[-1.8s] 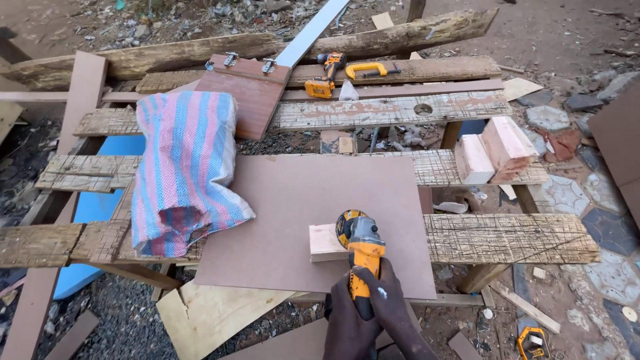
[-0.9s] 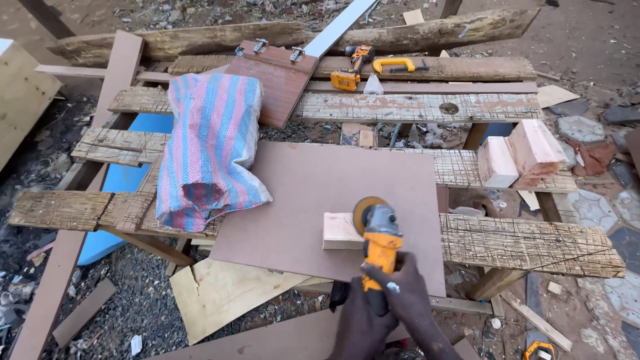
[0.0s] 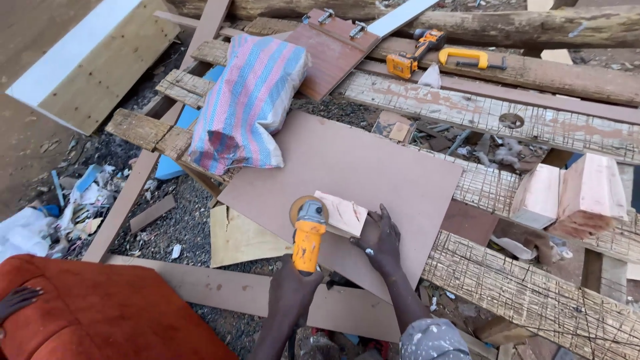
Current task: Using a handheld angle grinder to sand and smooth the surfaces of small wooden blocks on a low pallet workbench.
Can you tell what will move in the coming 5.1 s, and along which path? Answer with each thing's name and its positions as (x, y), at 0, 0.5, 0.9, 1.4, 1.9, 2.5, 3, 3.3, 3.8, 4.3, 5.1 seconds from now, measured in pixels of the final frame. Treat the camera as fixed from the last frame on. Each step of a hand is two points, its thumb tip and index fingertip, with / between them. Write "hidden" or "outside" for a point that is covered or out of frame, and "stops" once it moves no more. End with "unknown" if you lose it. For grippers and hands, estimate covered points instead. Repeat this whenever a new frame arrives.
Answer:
orange angle grinder: (307, 245) (298, 238) (320, 231) (342, 216) (342, 215) (339, 213) (326, 210) (279, 231) (274, 246) (307, 223) (339, 214)
small pale wooden block: (340, 215) (342, 212) (349, 214) (339, 211) (337, 210) (337, 208) (343, 213) (342, 211) (345, 218) (362, 212) (366, 217)
left hand: (319, 276)/(299, 270) (313, 268)/(292, 263) (328, 262)/(309, 253) (349, 243)/(318, 228) (348, 245)/(324, 229) (346, 243)/(325, 235) (334, 240)/(313, 235) (295, 255)/(282, 256) (293, 265)/(283, 271) (319, 248)/(310, 246) (347, 241)/(335, 237)
right hand: (350, 241)/(381, 204) (353, 240)/(385, 203) (355, 240)/(389, 203) (354, 238)/(391, 204) (354, 238)/(391, 204) (354, 238)/(391, 202) (351, 239)/(388, 201) (334, 262)/(349, 250) (337, 200)/(355, 184) (370, 242)/(391, 206) (368, 241)/(389, 210)

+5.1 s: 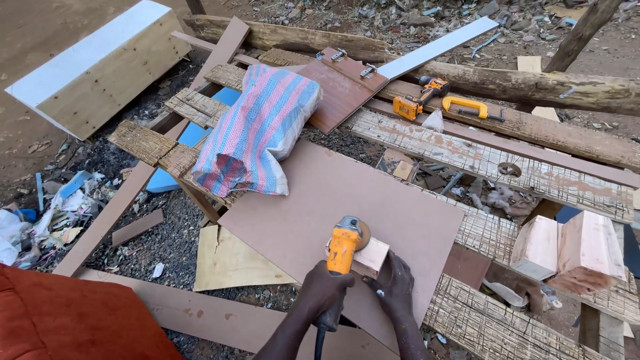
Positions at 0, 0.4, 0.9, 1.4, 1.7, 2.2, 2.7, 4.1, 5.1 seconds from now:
orange angle grinder: (341, 252) (340, 260) (336, 249) (341, 253) (309, 253) (311, 261) (313, 254) (298, 255) (364, 263)
small pale wooden block: (364, 255) (364, 255) (365, 253) (363, 257) (359, 252) (361, 250) (363, 249) (358, 252) (347, 247)
left hand: (349, 281)/(336, 276) (345, 289)/(334, 285) (342, 277)/(331, 274) (348, 278)/(332, 273) (323, 279)/(308, 275) (325, 288)/(309, 284) (327, 282)/(309, 278) (315, 281)/(296, 274) (378, 293)/(350, 278)

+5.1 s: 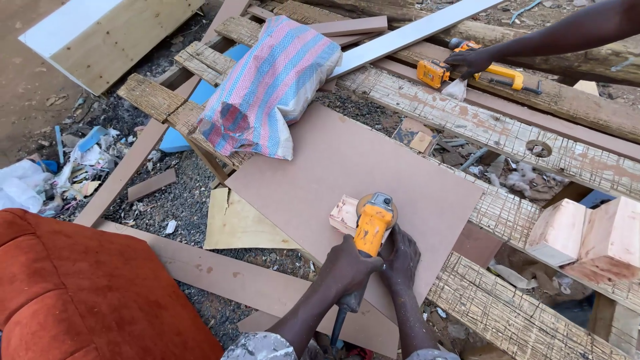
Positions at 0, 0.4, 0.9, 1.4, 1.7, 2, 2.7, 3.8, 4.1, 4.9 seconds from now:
orange angle grinder: (370, 233) (343, 232) (338, 235) (344, 243) (360, 254) (326, 234) (332, 224) (326, 230) (347, 230) (329, 221)
small pale wooden block: (354, 218) (370, 223) (368, 220) (370, 219) (362, 216) (363, 220) stops
left hand: (381, 263)/(355, 247) (356, 263)/(333, 252) (351, 265)/(329, 256) (355, 274)/(333, 265) (367, 287)/(344, 273) (348, 260)/(324, 252) (345, 248)/(331, 247) (343, 254)/(327, 252) (357, 257)/(339, 249) (344, 246)/(328, 245)

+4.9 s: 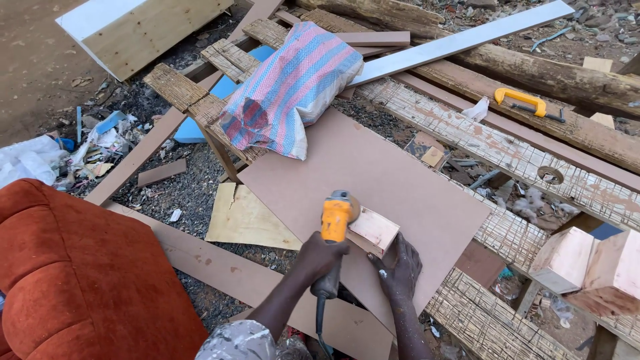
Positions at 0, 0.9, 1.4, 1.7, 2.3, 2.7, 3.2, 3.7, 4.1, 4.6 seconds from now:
orange angle grinder: (334, 224) (339, 225) (302, 239) (304, 236) (335, 226) (375, 234) (378, 246) (330, 230) (359, 255) (334, 240)
left hand: (347, 250)/(331, 247) (345, 251)/(331, 248) (316, 260)/(306, 259) (314, 263)/(308, 258) (343, 255)/(324, 245) (381, 266)/(358, 252) (380, 280)/(360, 263) (337, 260)/(319, 249) (361, 289)/(343, 273) (343, 272)/(326, 261)
right hand: (369, 257)/(399, 233) (370, 257)/(400, 231) (369, 254)/(397, 230) (391, 241)/(390, 265) (375, 267)/(404, 240) (382, 262)/(403, 238) (379, 262)/(402, 238) stops

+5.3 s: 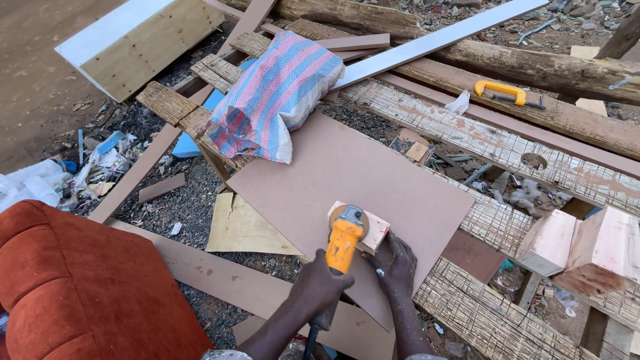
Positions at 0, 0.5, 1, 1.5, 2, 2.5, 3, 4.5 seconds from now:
orange angle grinder: (342, 247) (343, 242) (352, 237) (342, 232) (335, 225) (358, 239) (344, 252) (328, 231)
left hand: (348, 281)/(328, 267) (351, 275)/(331, 263) (362, 268)/(340, 257) (354, 262)/(333, 254) (346, 252)/(328, 244) (364, 268)/(343, 258) (348, 285)/(332, 269) (341, 260)/(320, 251)

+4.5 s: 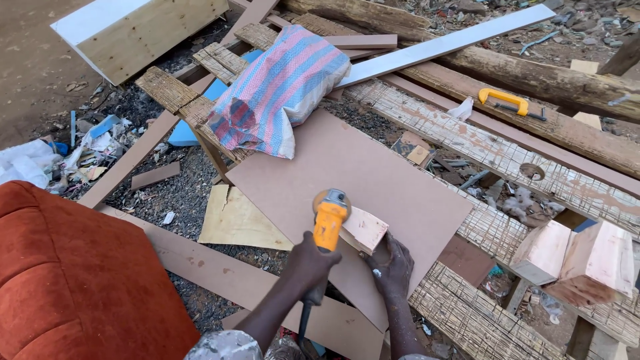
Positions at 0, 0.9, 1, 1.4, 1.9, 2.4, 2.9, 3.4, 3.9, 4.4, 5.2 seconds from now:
orange angle grinder: (327, 229) (358, 239) (364, 245) (325, 226) (317, 218) (310, 224) (313, 237) (340, 222) (336, 232) (345, 238) (351, 239)
left hand: (338, 259)/(318, 248) (369, 270)/(341, 251) (372, 273)/(345, 253) (341, 254)/(315, 240) (327, 245)/(309, 235) (316, 253)/(302, 243) (322, 265)/(310, 262) (350, 248)/(333, 237) (345, 260)/(332, 254) (351, 266)/(343, 259) (357, 270)/(341, 257)
right hand: (363, 256)/(388, 232) (367, 260)/(385, 235) (367, 260)/(385, 236) (361, 258)/(383, 233) (361, 257)/(387, 233) (359, 256)/(387, 233) (385, 254)/(402, 251) (368, 260)/(395, 237) (364, 261)/(393, 239) (366, 260)/(393, 237) (369, 262)/(392, 237)

